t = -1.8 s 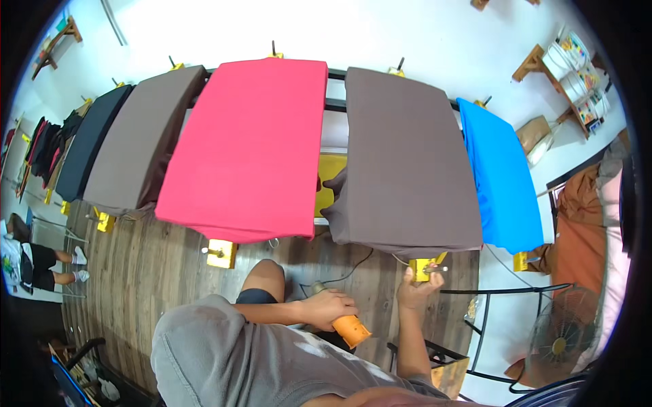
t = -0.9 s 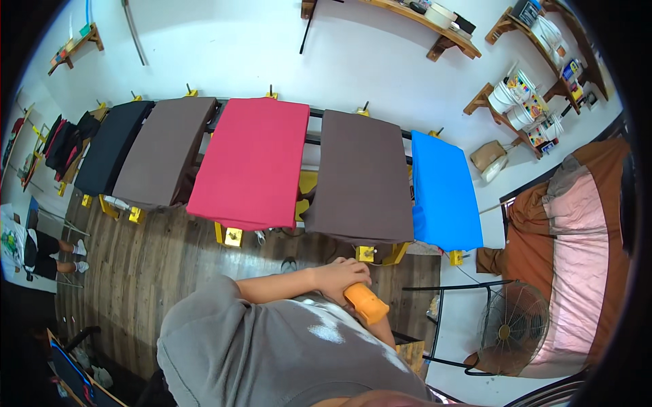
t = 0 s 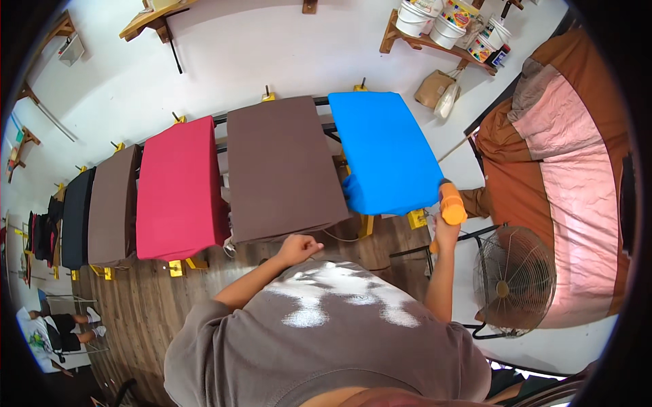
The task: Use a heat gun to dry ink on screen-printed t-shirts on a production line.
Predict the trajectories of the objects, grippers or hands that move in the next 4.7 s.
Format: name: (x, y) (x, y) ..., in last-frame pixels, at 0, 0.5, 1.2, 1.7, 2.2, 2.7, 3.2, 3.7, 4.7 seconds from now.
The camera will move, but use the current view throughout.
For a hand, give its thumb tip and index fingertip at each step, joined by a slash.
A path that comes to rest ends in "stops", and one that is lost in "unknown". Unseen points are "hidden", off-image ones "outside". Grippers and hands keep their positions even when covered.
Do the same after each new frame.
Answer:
orange heat gun: (450, 206) (440, 176) (505, 158) (432, 189) (432, 172) (436, 157) (433, 161) (425, 169) (451, 158)
left hand: (323, 251)/(314, 253) (304, 229)/(298, 238) (299, 230)/(294, 240) (302, 231)/(296, 241) (310, 239)/(303, 245) (306, 241)/(299, 247) (302, 233)/(296, 244) (302, 233)/(297, 244) (305, 239)/(296, 249)
right hand: (435, 213)/(438, 212) (430, 182)/(448, 161) (512, 172)/(506, 144) (422, 186)/(436, 171) (432, 168)/(431, 159) (438, 162)/(436, 155) (429, 178)/(416, 166) (417, 180)/(418, 176) (437, 153)/(437, 157)

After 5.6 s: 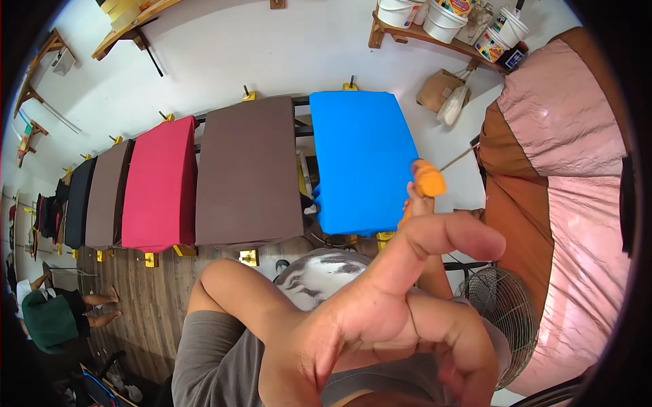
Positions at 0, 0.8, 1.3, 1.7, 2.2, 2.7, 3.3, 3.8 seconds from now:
orange heat gun: (426, 179) (377, 194) (402, 153) (370, 187) (379, 180) (443, 183) (410, 172) (454, 155)
left hand: outside/(497, 250) (257, 192)/(271, 166) (247, 152)/(246, 151) (480, 339)/(505, 240) (434, 369)/(447, 337) (245, 239)/(242, 257) (261, 239)/(256, 249) (263, 242)/(257, 249)
right hand: (411, 182)/(415, 181) (375, 203)/(377, 199) (393, 178)/(394, 179) (363, 203)/(366, 201) (372, 196)/(378, 186) (419, 179)/(425, 178) (401, 186)/(393, 185) (439, 164)/(468, 138)

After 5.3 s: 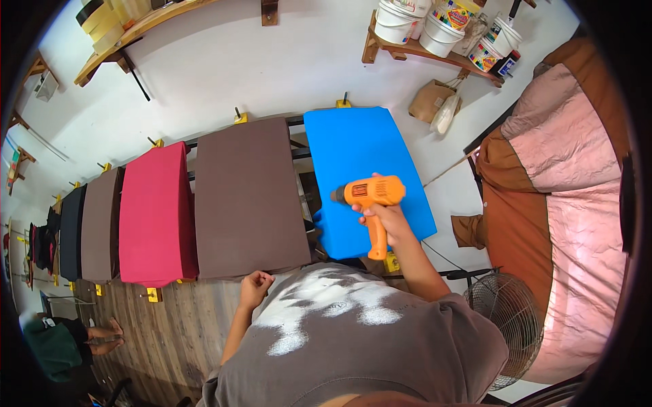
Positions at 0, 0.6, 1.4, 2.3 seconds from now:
orange heat gun: (373, 194) (392, 180) (393, 168) (374, 166)
right hand: (365, 212)/(368, 181) (376, 197)/(400, 158) (382, 164)/(404, 158) (358, 187)/(366, 156)

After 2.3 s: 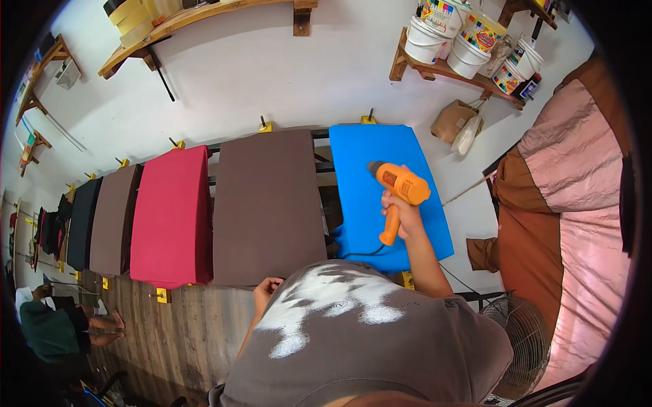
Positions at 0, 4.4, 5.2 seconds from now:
orange heat gun: (399, 184) (431, 206) (417, 198)
right hand: (382, 204)/(392, 174) (407, 197)/(436, 190) (405, 200)/(426, 181)

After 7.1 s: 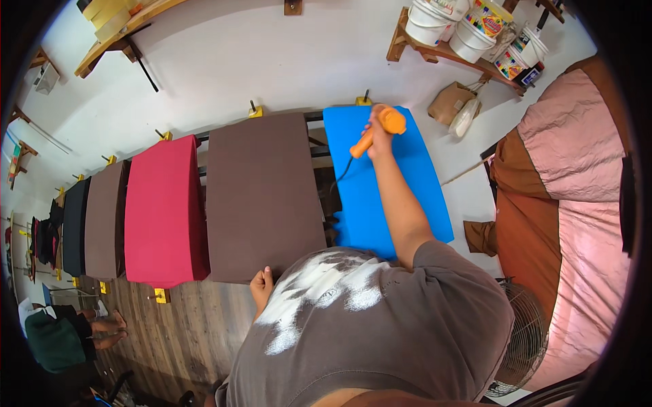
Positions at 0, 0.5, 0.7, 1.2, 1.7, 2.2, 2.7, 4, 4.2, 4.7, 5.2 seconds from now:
orange heat gun: (385, 123) (365, 116) (382, 112) (395, 143) (376, 195) (430, 243) (515, 249) (582, 323) (589, 334) (533, 249) (442, 243)
left hand: (267, 268)/(267, 285) (270, 270)/(269, 285) (270, 270)/(269, 286) (269, 268)/(268, 284) (273, 267)/(269, 284) (281, 272)/(272, 288) (281, 273)/(271, 288) (305, 314)/(295, 321) (310, 330)/(301, 338) (289, 326)/(279, 337) (296, 309)/(284, 313)
right hand: (368, 115)/(373, 113) (359, 123)/(361, 116) (372, 109)/(369, 110) (390, 145)/(386, 149) (371, 205)/(373, 205) (420, 263)/(424, 228) (501, 259)/(516, 237) unknown

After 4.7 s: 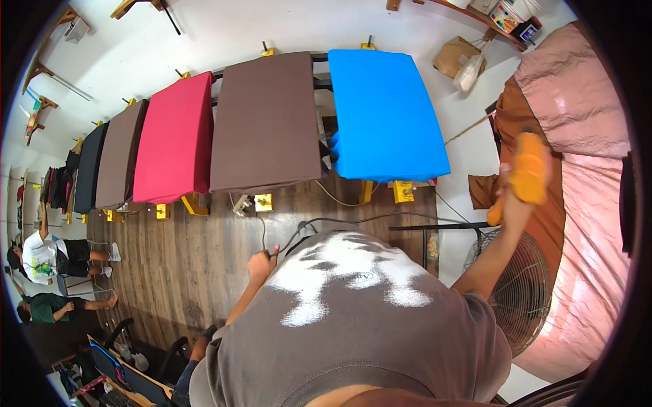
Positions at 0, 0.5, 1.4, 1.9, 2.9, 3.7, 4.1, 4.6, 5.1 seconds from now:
orange heat gun: (527, 171) (430, 155) (425, 153) (467, 154) (411, 136) (470, 135) (388, 118) (391, 100) (443, 93)
left hand: (279, 248)/(269, 261) (285, 221)/(273, 227) (276, 187)/(270, 197) (278, 184)/(267, 195) stops
right hand: (505, 174)/(517, 163) (412, 166)/(431, 137) (414, 165)/(428, 140) (450, 150)/(465, 145) (396, 142)/(410, 128) (461, 120)/(458, 125) (381, 132)/(382, 108) (381, 113)/(385, 98) (426, 87)/(445, 89)

